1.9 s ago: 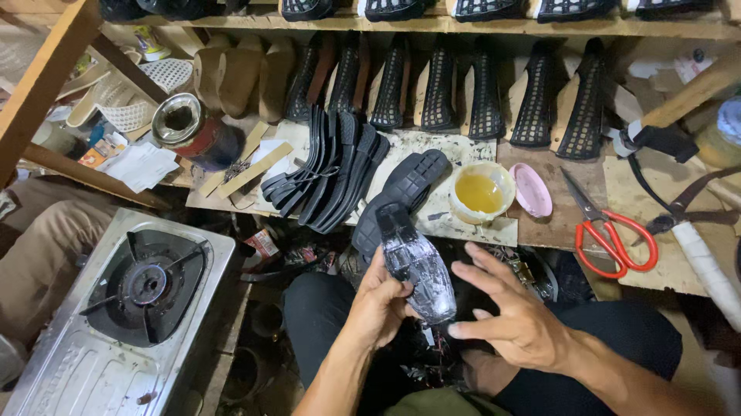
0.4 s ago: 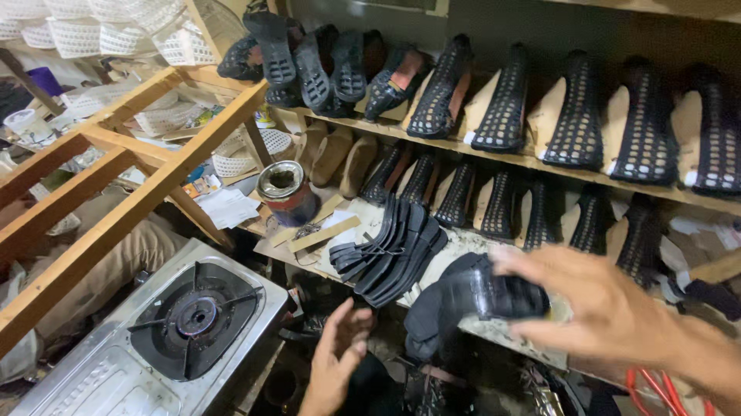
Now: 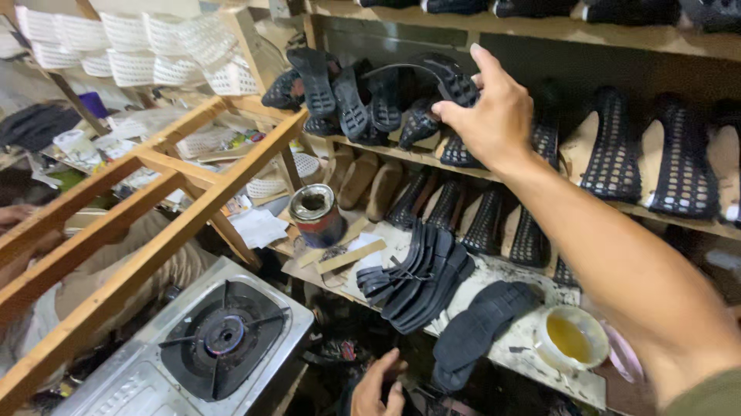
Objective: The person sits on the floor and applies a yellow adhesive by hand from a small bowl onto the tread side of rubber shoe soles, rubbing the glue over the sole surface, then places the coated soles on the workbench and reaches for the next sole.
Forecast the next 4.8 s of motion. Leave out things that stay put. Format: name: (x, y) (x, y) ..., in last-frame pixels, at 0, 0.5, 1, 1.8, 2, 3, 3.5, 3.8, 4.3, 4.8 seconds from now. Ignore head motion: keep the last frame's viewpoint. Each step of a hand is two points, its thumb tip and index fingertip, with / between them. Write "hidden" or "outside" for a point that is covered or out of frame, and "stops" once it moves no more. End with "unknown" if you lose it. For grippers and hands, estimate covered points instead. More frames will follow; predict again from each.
black rubber shoe sole: (426, 69) (423, 80) (427, 114) stops
black rubber shoe sole: (480, 329) (480, 329) (477, 316) outside outside (455, 395) (462, 388) (452, 372) outside outside
left hand: (397, 378)/(397, 340) (394, 372)/(397, 342) (392, 381)/(395, 355) outside/(461, 386) outside/(466, 410) (434, 378)/(442, 368) (440, 381)/(450, 368) (440, 368)/(446, 357) outside/(506, 402) outside/(514, 406)
right hand: (436, 113)/(476, 46) (411, 99)/(448, 55) (443, 370)/(420, 322) outside (543, 377)/(547, 349) (574, 378)/(579, 367) (580, 384)/(584, 369) (583, 384)/(599, 383) outside outside

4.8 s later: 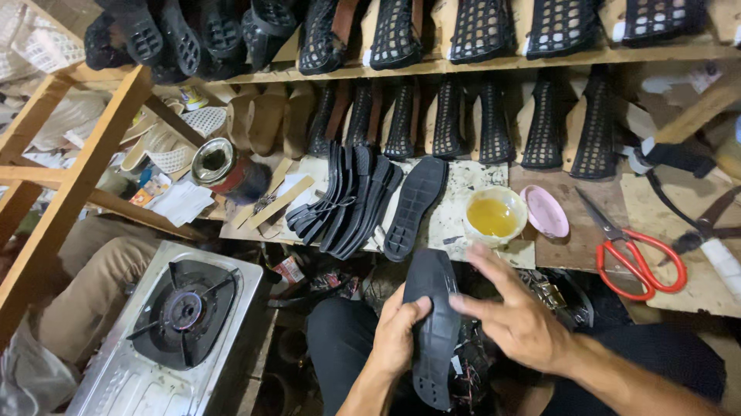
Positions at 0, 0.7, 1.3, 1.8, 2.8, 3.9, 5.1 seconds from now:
black rubber shoe sole: (434, 327) (438, 321) (425, 301) (445, 309) (449, 302) (427, 273) (458, 313)
left hand: (424, 304)/(438, 284) (421, 286)/(439, 271) (405, 273)/(415, 257) (435, 322)/(448, 291) (433, 324)/(448, 278) (426, 301)/(424, 246) (465, 337)/(463, 285)
right hand: (485, 315)/(452, 302) (482, 306)/(448, 299) (456, 339)/(442, 297) (480, 260)/(475, 219) (486, 298)/(456, 281) (488, 305)/(455, 295) (469, 283)/(462, 233)

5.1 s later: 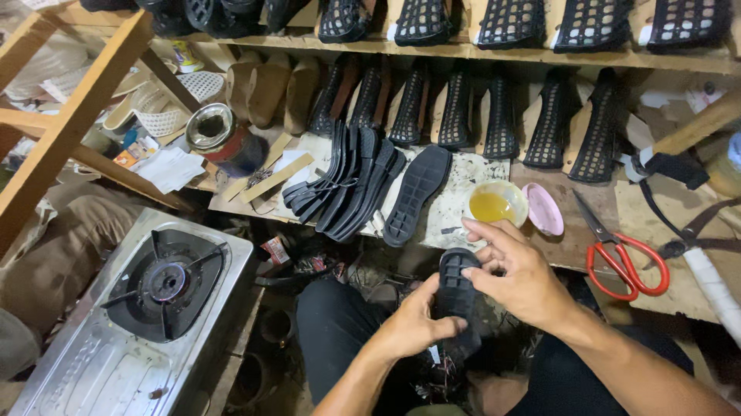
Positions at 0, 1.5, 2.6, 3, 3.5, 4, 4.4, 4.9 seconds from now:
black rubber shoe sole: (456, 303) (448, 309) (454, 315) (434, 307) (424, 304) (449, 311) (437, 290) (444, 299)
left hand: (460, 327)/(461, 276) (436, 318)/(456, 277) (439, 325)/(461, 274) (420, 312)/(433, 280) (413, 327)/(428, 273) (435, 329)/(453, 274) (427, 301)/(438, 261) (426, 328)/(440, 277)
right hand: (471, 274)/(467, 224) (494, 274)/(463, 252) (488, 274)/(447, 256) (487, 243)/(476, 222) (489, 245)/(500, 240) (486, 295)/(446, 279) (476, 316)/(462, 292) (483, 308)/(452, 284)

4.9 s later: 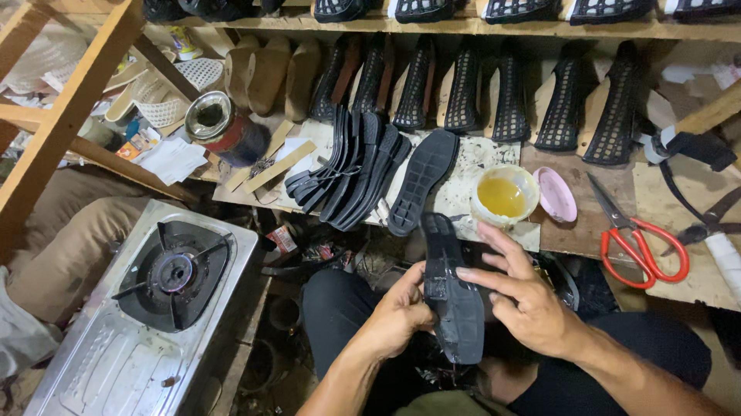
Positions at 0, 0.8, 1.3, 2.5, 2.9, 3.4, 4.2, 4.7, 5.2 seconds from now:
black rubber shoe sole: (453, 289) (452, 285) (443, 268) (432, 248) (425, 250) (440, 262) (424, 296) outside outside
left hand: (434, 319)/(449, 266) (429, 312)/(447, 254) (425, 295)/(437, 236) (423, 279)/(423, 220) (416, 275)/(418, 219) (427, 286)/(432, 230) (364, 302)/(374, 248) (338, 258)/(320, 231) (331, 262)/(322, 238)
right hand: (494, 298)/(461, 274) (497, 295)/(467, 292) (498, 288)/(465, 281) (493, 288)/(458, 286) (498, 289)/(467, 295) (504, 312)/(470, 312) (490, 282)/(432, 258) outside outside

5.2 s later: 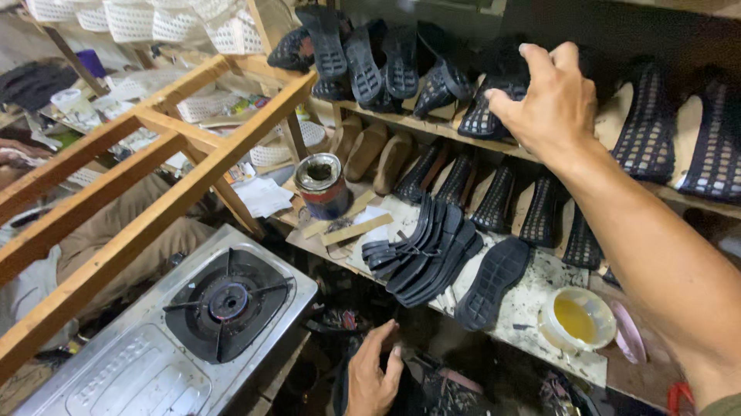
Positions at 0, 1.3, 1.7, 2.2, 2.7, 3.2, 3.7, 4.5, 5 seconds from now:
black rubber shoe sole: (505, 67) (510, 119) stops
black rubber shoe sole: (493, 283) (457, 396) (495, 415) outside outside outside outside outside (481, 404)
left hand: (395, 348)/(391, 320) (472, 386)/(483, 376) outside/(513, 411) outside/(520, 407) (482, 411)/(493, 401) (488, 399)/(504, 382) outside/(530, 401) (497, 388)/(512, 376) (478, 365)/(495, 353)
right hand: (493, 97)/(526, 45) outside (536, 389)/(553, 345) (547, 393)/(564, 347) (555, 369)/(566, 327) (573, 402)/(571, 391) outside/(557, 400) outside/(544, 409) outside

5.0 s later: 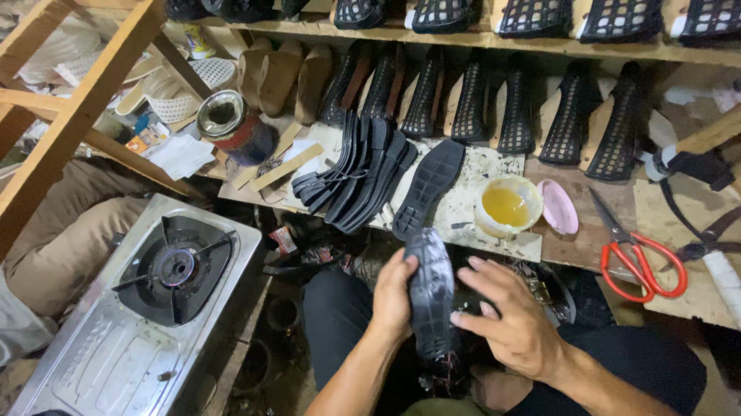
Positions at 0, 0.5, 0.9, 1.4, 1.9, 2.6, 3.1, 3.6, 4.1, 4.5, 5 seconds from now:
black rubber shoe sole: (432, 295) (441, 290) (440, 291) (451, 289) (452, 298) (436, 282) (448, 275) (436, 252) (421, 239) (464, 326) (451, 306)
left hand: (414, 261)/(430, 246) (436, 306)/(447, 276) (429, 316)/(444, 277) (432, 318)/(453, 267) (430, 318)/(454, 267) (421, 309)/(440, 263) (428, 296)/(447, 248) (426, 278)/(435, 228) (439, 285)/(425, 241) (410, 311)/(449, 287) (454, 320)/(454, 280)
right hand: (476, 310)/(452, 301) (481, 278)/(484, 231) (497, 243)/(507, 220) (495, 309)/(465, 282) (491, 294)/(464, 296) (489, 266)/(488, 252) (493, 297)/(462, 284) (495, 296)/(465, 279) (470, 297)/(480, 248) (516, 278)/(525, 206) (484, 243)/(493, 204)

